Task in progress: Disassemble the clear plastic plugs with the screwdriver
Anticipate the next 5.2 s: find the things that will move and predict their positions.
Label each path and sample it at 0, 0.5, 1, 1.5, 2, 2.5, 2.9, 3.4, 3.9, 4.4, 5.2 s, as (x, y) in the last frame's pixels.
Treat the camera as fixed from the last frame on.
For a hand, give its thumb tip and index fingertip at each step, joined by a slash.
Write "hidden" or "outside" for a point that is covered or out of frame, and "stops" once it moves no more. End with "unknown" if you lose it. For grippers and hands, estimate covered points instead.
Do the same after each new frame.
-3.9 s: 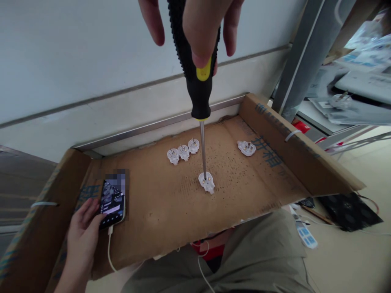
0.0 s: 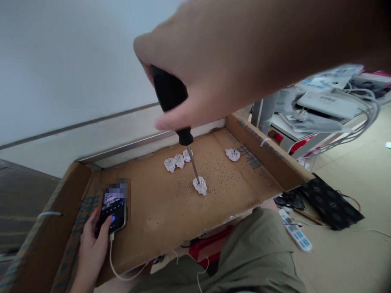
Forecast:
black and yellow screwdriver: (182, 126) (181, 128) (187, 124) (187, 121) (189, 124) (192, 127) (194, 126) (189, 126) (188, 136) (168, 130) (266, 115)
right hand: (171, 49)/(180, 81) (175, 106)/(148, 80) (166, 103)/(161, 82) (184, 92)/(151, 80) unknown

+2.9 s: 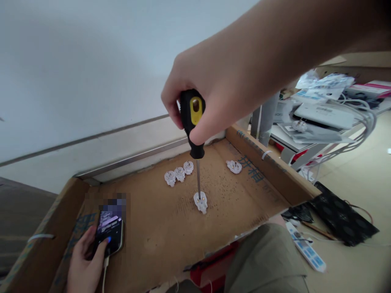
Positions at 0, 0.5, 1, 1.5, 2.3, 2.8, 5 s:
black and yellow screwdriver: (196, 144) (191, 142) (191, 154) (171, 150) (268, 133) (255, 214) (243, 191)
right hand: (197, 133)/(192, 127) (175, 130)/(173, 105) (190, 154)/(172, 135) (138, 155)/(148, 131) (340, 67)/(297, 102) (263, 233)/(266, 221) (188, 178)/(184, 165)

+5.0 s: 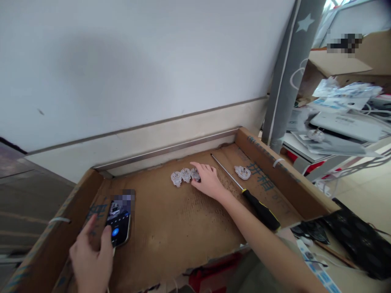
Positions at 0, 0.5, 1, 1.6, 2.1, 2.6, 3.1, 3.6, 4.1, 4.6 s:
clear plastic plug: (243, 173) (245, 173) (207, 179) (198, 210) stops

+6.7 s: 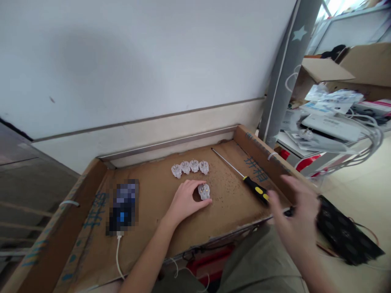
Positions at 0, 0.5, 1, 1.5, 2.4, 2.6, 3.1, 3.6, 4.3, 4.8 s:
black and yellow screwdriver: (251, 184) (321, 195) (281, 189) (242, 150) (236, 140) (225, 135) (214, 139) (219, 143) (208, 145) (220, 144)
clear plastic plug: (204, 191) (203, 189) (206, 191) (210, 196) (210, 195) (210, 196) (210, 196) (214, 195) stops
left hand: (211, 201)/(206, 184) (208, 195)/(204, 183) (212, 200)/(209, 183) (212, 198)/(210, 188) stops

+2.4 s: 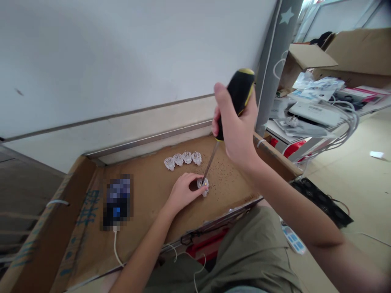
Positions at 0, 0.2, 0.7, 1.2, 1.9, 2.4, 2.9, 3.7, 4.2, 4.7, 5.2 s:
black and yellow screwdriver: (223, 129) (212, 124) (201, 128) (207, 132) (196, 135) (207, 132) (212, 129) (215, 132) (217, 131) (219, 129) (214, 128)
right hand: (209, 90)/(212, 103) (189, 100)/(199, 81) (199, 124)/(181, 99) (208, 126)/(179, 102) (189, 124)/(167, 105) (202, 129)/(191, 112) (223, 127)/(197, 103) (213, 121)/(204, 103) unknown

